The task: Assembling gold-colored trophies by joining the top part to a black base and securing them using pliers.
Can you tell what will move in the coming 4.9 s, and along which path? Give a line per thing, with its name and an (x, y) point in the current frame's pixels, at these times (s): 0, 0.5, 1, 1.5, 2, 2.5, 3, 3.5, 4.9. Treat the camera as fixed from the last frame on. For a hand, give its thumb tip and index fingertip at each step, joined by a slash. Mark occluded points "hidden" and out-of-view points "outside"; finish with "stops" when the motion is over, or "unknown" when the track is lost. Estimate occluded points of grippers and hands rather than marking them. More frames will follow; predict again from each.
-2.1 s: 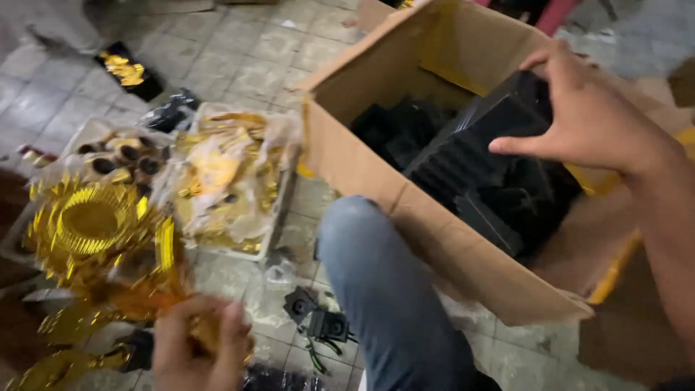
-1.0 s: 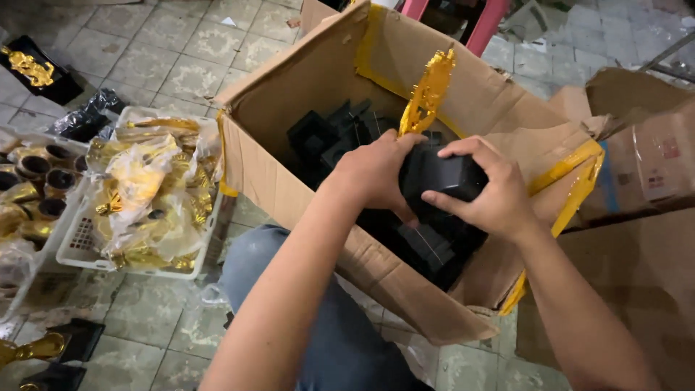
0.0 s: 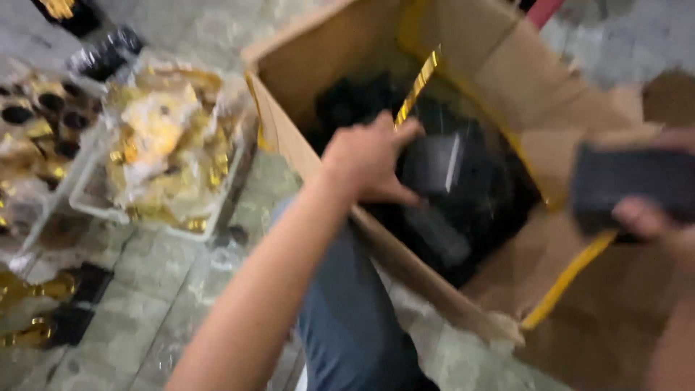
gold trophy top: (416, 89) (208, 18) outside outside outside outside outside outside hidden
black hollow trophy base: (632, 190) (427, 280) outside outside outside outside outside outside outside
green and black pliers: (273, 332) (273, 332) (273, 332) (273, 332) (273, 332) (273, 332) (273, 332) (273, 332) (128, 371)
left hand: (426, 202)/(422, 125) (257, 82)/(256, 26) outside outside outside outside outside outside outside

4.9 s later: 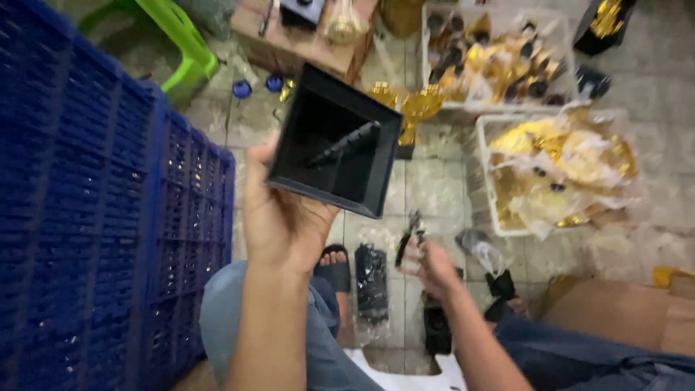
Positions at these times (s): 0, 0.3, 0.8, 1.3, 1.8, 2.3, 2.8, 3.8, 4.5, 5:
gold trophy top: hidden (283, 203) hidden hidden hidden (360, 191) (407, 196) (434, 199) stops
black hollow trophy base: (335, 139) (388, 170) (347, 164) (318, 160) (365, 162) (468, 205) (472, 229) (467, 233) (473, 219) (475, 234)
black square base plate: hidden (447, 279) (447, 279) (448, 273) (450, 267) (606, 217) (626, 268) (586, 261) (578, 243) (591, 272)
green and black pliers: (410, 239) (660, 156) (408, 293) (406, 308) stops
left hand: (273, 143)/(303, 134) (329, 158)/(350, 148) unknown
right hand: (425, 245)/(415, 247) (677, 218)/(623, 150) (397, 296)/(404, 310) (443, 284)/(449, 291) (435, 275)/(457, 262) (555, 265)/(609, 169) (541, 303)/(604, 224) (531, 315)/(528, 232) (526, 281)/(536, 228) (530, 284)/(555, 218)

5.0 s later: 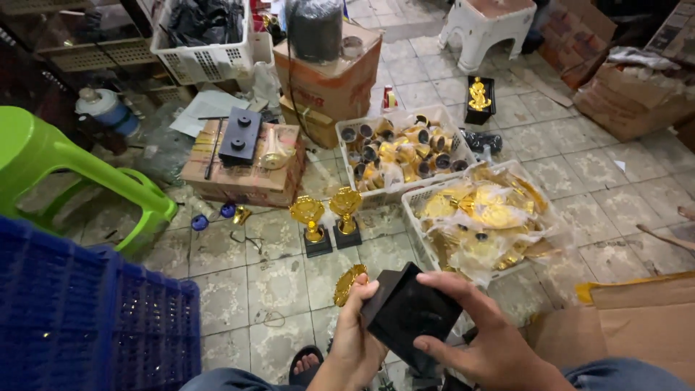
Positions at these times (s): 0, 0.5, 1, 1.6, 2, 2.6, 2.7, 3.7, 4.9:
gold trophy top: (347, 285) (337, 283) (342, 285) (288, 288) (221, 289) (230, 284) (236, 283) (285, 324) (282, 301)
black hollow trophy base: (393, 304) (390, 306) (390, 293) (383, 284) (361, 277) (335, 265) (330, 258) (336, 281) (363, 281)
black square base plate: (419, 319) (418, 321) (418, 303) (412, 281) (387, 272) (365, 259) (362, 250) (356, 263) (396, 279)
green and black pliers: outside outside outside outside outside outside (383, 379) (423, 283) (401, 301)
left hand: (371, 284)/(363, 277) (368, 286)/(357, 276) (373, 280)/(354, 283) (372, 268)/(317, 270) (343, 273)/(278, 268) (318, 265)/(253, 269) (307, 262)/(259, 266) (313, 268)/(330, 261) (336, 279)/(306, 281)
right hand: (423, 339)/(423, 277) (414, 344)/(410, 283) (411, 322)/(432, 251) (447, 298)/(418, 253) outside/(416, 382) outside outside (456, 303)/(428, 255) (423, 337)/(430, 318)

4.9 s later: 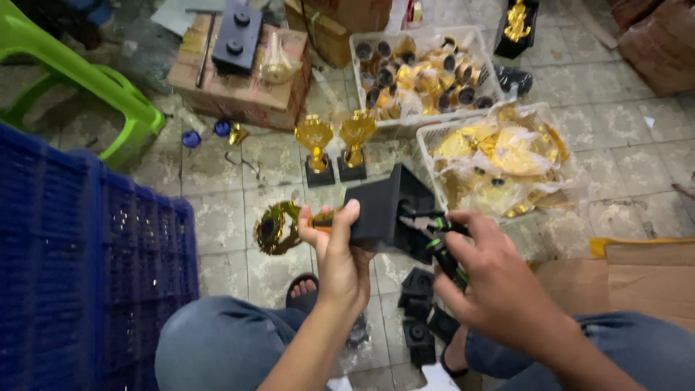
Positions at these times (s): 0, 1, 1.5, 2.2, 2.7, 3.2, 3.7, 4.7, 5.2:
gold trophy top: (285, 226) (287, 227) (277, 217) (281, 214) (280, 215) (286, 215) (285, 209) (286, 201) (290, 195)
black hollow trophy base: (376, 212) (353, 204) (363, 206) (371, 211) (367, 211) (379, 217) (388, 228) (386, 238) (388, 239)
black square base plate: (413, 213) (388, 204) (401, 207) (410, 214) (405, 214) (417, 220) (430, 232) (429, 245) (429, 249)
green and black pliers: (440, 237) (475, 287) (427, 272) (460, 258) (449, 260) (444, 274) (436, 265) (447, 248) (446, 252)
left hand: (348, 207)/(311, 207) (327, 202)/(309, 210) (331, 207)/(299, 202) (341, 208)/(307, 203) (336, 207)/(304, 203) (345, 212)/(309, 203) (357, 219)/(313, 201) (353, 227)/(308, 199) (353, 227)/(314, 196)
right hand: (435, 274)/(445, 256) (472, 260)/(444, 262) (437, 250)/(439, 243) (425, 304)/(428, 252) (474, 275)/(453, 239) (473, 292)/(454, 234) (457, 318)/(450, 227) (442, 318)/(445, 264) (450, 313)/(469, 275)

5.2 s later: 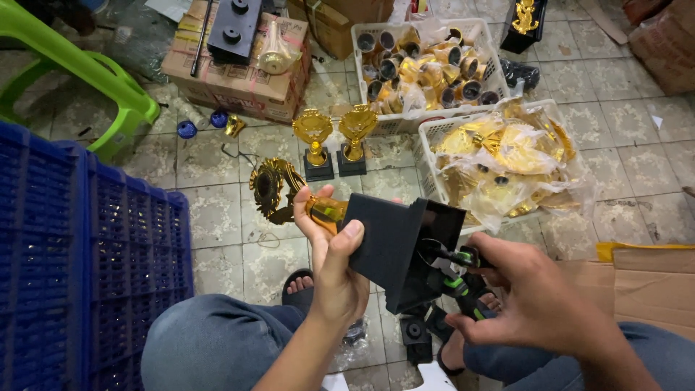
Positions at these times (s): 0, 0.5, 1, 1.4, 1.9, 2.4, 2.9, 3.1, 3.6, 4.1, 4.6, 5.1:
gold trophy top: (285, 193) (291, 187) (292, 178) (283, 190) (291, 205) (294, 205) (307, 213) (311, 235) (316, 251) (320, 247) stops
black hollow trophy base: (387, 242) (390, 245) (398, 254) (400, 246) (391, 233) (392, 232) (398, 233) stops
black square base plate: (430, 254) (434, 261) (438, 276) (443, 259) (434, 241) (435, 241) (440, 240) (435, 231) stops
green and black pliers: (458, 277) (469, 278) (467, 278) (470, 248) (468, 241) (466, 244) (468, 245) (462, 239) (457, 238) (460, 237) stops
left hand: (351, 229)/(310, 195) (358, 230)/(316, 191) (364, 232)/(320, 185) (369, 229)/(317, 192) (359, 220)/(319, 200) (358, 220)/(321, 200) (368, 223)/(331, 208) (370, 221)/(343, 224) (372, 219)/(346, 231) (378, 220)/(351, 231) stops
right hand: (450, 321)/(471, 282) (469, 319)/(486, 278) (463, 300)/(478, 258) (469, 272)/(476, 210) (468, 265)/(482, 186) (466, 265)/(479, 196) (469, 257)/(481, 212) (477, 244)/(473, 218) (466, 262)/(465, 217) (481, 258)/(470, 220) (482, 265)/(467, 220) (489, 264)/(477, 221)

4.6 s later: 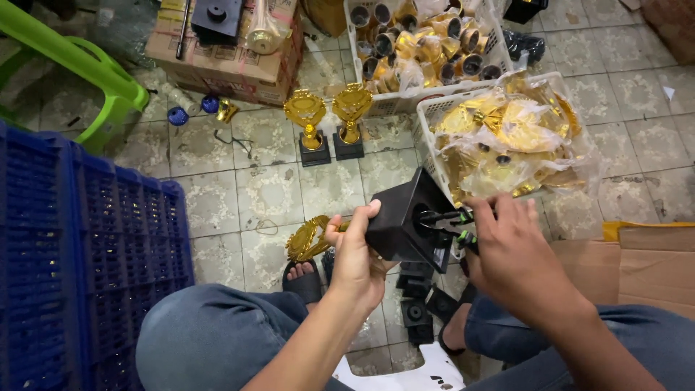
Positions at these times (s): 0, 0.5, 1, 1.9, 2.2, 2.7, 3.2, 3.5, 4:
gold trophy top: (311, 237) (310, 233) (312, 228) (334, 234) (331, 233) (333, 232) (316, 229) (323, 231) (323, 224)
left hand: (372, 206)/(344, 219) (372, 204)/(342, 214) (373, 203)/(344, 211) (382, 206)/(370, 218) (378, 207)/(360, 221) (379, 211)/(359, 221) (368, 218)/(341, 220) (369, 216)/(346, 220) (370, 215)/(345, 213)
right hand: (481, 250)/(466, 203) (488, 248)/(476, 204) (485, 247)/(475, 204) (505, 237)/(487, 201) (501, 243)/(479, 203) (505, 248)/(484, 203) (469, 269)/(477, 241) (475, 269)/(479, 241) (490, 268)/(480, 219)

